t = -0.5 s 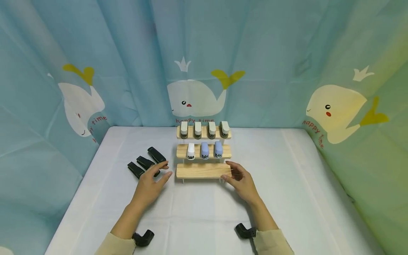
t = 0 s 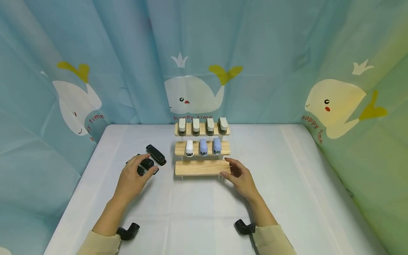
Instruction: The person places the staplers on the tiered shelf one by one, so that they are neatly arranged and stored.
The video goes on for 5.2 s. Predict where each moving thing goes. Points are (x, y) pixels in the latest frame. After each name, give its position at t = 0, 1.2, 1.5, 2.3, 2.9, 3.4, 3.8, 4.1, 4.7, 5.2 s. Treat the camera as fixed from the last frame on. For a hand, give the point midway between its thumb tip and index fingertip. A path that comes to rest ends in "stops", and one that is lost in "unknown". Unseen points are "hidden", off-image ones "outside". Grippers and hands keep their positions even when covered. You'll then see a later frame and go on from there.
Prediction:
black stapler: hidden (138, 170) (136, 169) (137, 170) (142, 167) (148, 166) (155, 166) (164, 168) (177, 172) (188, 176)
left hand: (161, 161) (144, 166) (145, 167) (145, 166) (148, 163) (154, 162) (163, 162) (171, 163) (187, 168) (199, 172)

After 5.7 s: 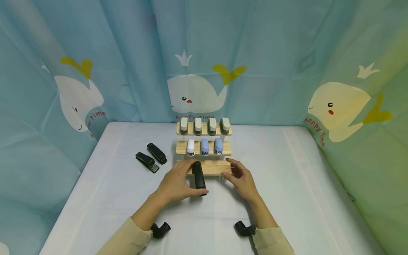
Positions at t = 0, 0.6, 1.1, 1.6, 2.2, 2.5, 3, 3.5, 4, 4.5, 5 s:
black stapler: (199, 177) (207, 175) (212, 174) (214, 172) (217, 170) stops
left hand: (211, 175) (219, 173) (222, 170) (224, 168) (227, 166) (227, 165) (228, 164) (226, 166) (218, 170) (206, 171) (193, 169)

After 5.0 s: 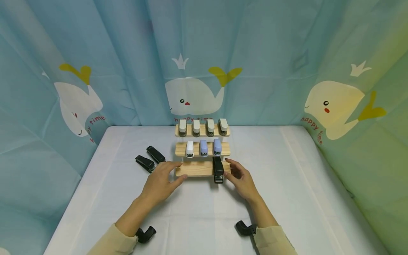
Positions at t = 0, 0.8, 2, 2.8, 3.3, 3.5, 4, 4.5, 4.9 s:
black stapler: (146, 164) hidden (147, 164) (147, 165) (149, 165) (150, 165) (154, 166) (159, 167) (164, 169)
left hand: (192, 171) (171, 159) (153, 160) (153, 160) (156, 160) (157, 160) (161, 161) (166, 163) (172, 165)

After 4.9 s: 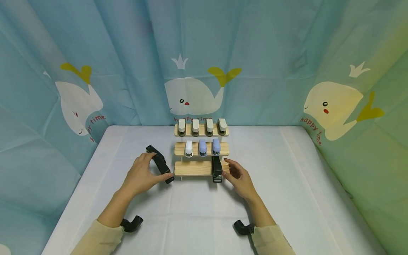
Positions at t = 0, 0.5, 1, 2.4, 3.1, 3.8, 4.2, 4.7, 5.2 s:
black stapler: (163, 168) (170, 170) (177, 172) (194, 176) (198, 174) (201, 171) stops
left hand: (171, 164) (179, 166) (186, 168) (205, 172) (207, 169) (209, 167) stops

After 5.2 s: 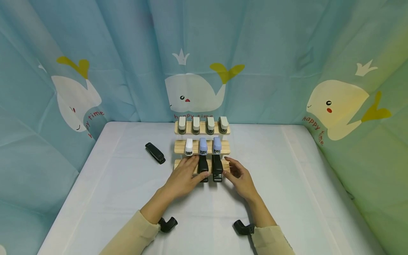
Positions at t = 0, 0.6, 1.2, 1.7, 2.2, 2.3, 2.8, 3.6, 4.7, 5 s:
left hand: (211, 164) (210, 164) (200, 169) (190, 167) (175, 162) (173, 161) (166, 156) (161, 151) stops

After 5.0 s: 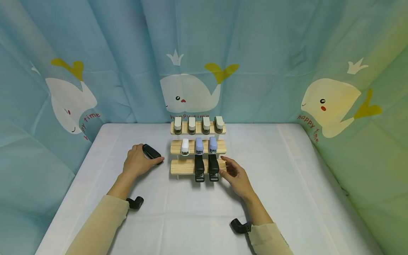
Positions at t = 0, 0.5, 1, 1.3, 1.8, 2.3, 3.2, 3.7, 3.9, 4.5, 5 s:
black stapler: (152, 153) (151, 151) (153, 152) (155, 153) (158, 158) (161, 161) (173, 168) (180, 171) (181, 172) (184, 172) (185, 171)
left hand: (160, 151) (160, 149) (161, 149) (163, 150) (166, 155) (170, 159) (183, 167) (190, 170) stops

